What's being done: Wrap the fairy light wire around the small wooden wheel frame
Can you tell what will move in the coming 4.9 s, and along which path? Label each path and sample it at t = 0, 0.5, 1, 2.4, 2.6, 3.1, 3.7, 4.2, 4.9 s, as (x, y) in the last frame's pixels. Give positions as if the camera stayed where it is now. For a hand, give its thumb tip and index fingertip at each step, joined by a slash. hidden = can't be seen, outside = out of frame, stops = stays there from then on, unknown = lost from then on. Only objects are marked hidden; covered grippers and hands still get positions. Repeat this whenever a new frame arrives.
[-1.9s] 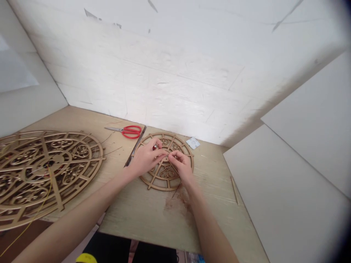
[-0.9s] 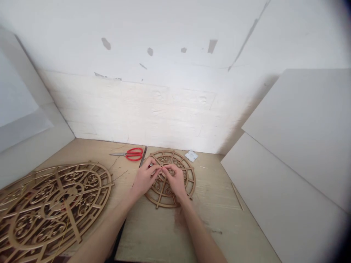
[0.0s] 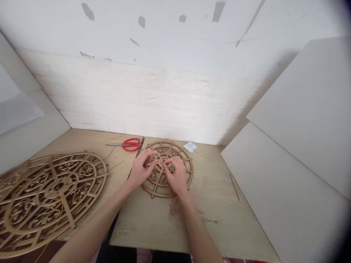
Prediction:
red battery stick: (148, 162) (150, 168) (156, 169) (161, 162) (161, 163) (161, 164) stops
left hand: (155, 159)/(156, 154) (153, 155)/(152, 150) (164, 163)/(163, 163) (163, 164)/(165, 157) (163, 164)/(165, 158) (163, 164)/(165, 160) (163, 164)/(165, 161) (163, 164)/(164, 162) (163, 164)/(165, 164)

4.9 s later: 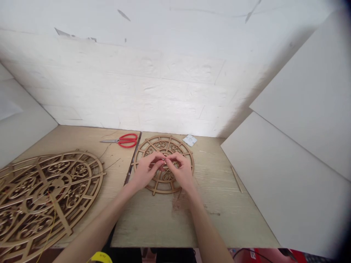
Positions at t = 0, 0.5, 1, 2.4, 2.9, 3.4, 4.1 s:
red battery stick: (162, 163) (160, 161) (144, 160) stops
thin fairy light wire: (165, 159) (167, 154) (180, 153) (175, 162) (168, 166) (182, 147) (188, 149)
left hand: (163, 161)/(166, 161) (160, 157)/(161, 156) (144, 144)/(142, 144) stops
right hand: (167, 159)/(165, 161) (171, 156)/(168, 155) (183, 154)/(180, 153) (182, 163)/(173, 166) (170, 167)/(167, 166) (184, 151)/(184, 146) (192, 149)/(192, 148)

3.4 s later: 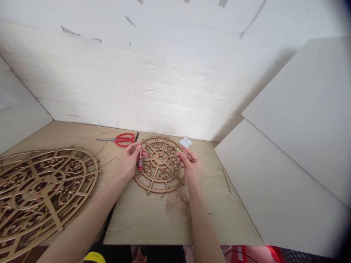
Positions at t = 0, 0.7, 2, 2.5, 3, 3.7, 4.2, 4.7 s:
red battery stick: (140, 159) (141, 160) (147, 158) stops
thin fairy light wire: (178, 148) (184, 150) (151, 168) stops
left hand: (143, 145)/(141, 145) (143, 145)/(141, 145) (143, 147)/(140, 150) (144, 149)/(140, 152) (146, 147)/(141, 152) (147, 148)/(142, 153) stops
right hand: (180, 152)/(181, 148) (188, 150)/(187, 149) (150, 167)/(153, 159) (151, 168)/(151, 162) (150, 171)/(152, 165) (150, 172)/(152, 166) (149, 172)/(147, 166) (150, 173)/(148, 166)

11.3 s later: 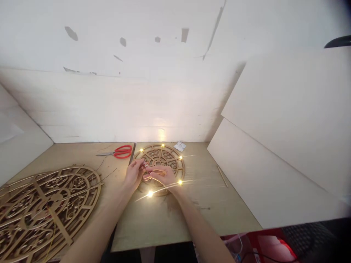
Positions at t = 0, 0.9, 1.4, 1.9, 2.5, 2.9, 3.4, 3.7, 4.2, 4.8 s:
red battery stick: (146, 167) (148, 168) (146, 163) (147, 167) (145, 166) (145, 166) (145, 167) (139, 168) (135, 168) (141, 173)
thin fairy light wire: (149, 172) (150, 173) (170, 155) (175, 154) (172, 155) (171, 155) (155, 166) (176, 156) (187, 153) (157, 168)
left hand: (147, 159)/(142, 164) (148, 159)/(144, 164) (139, 156)/(136, 158) (142, 156)/(139, 157) (141, 155)/(139, 157) (139, 157)/(138, 158) (139, 157)/(138, 159) (139, 154)/(139, 159) (138, 153)/(139, 157) (148, 159)/(149, 161)
right hand: (149, 175)/(145, 171) (150, 175)/(147, 171) (173, 158)/(170, 156) (178, 155)/(177, 153) (174, 156)/(173, 154) (174, 156)/(173, 154) (156, 169)/(155, 165) (181, 153)/(175, 155) (189, 152)/(186, 151) (158, 170)/(151, 171)

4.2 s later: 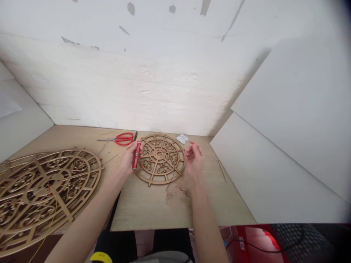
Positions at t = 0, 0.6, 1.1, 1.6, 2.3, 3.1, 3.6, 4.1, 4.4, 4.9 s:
red battery stick: (137, 156) (142, 161) (143, 159) (149, 162) (148, 155) (148, 151) (147, 150) (148, 151) (149, 152) (151, 153)
thin fairy light wire: (191, 145) (158, 157) (161, 153) (161, 151) (162, 151) (172, 163) (174, 155) (181, 149) (183, 147) (187, 146)
left hand: (140, 141)/(140, 144) (150, 147)/(150, 149) (149, 146)/(150, 149) (157, 151)/(158, 153) (154, 149)/(154, 150) (150, 146)/(153, 145) (148, 146)/(151, 143) (148, 146)/(152, 143) (152, 148)/(155, 144) (154, 150)/(156, 146)
right hand: (193, 144)/(189, 143) (159, 159)/(152, 160) (161, 154)/(159, 154) (164, 151)/(163, 152) (164, 152)/(163, 153) (172, 164)/(175, 168) (176, 154)/(174, 154) (185, 150)/(182, 148) (186, 147)/(185, 148) (188, 147)/(188, 146)

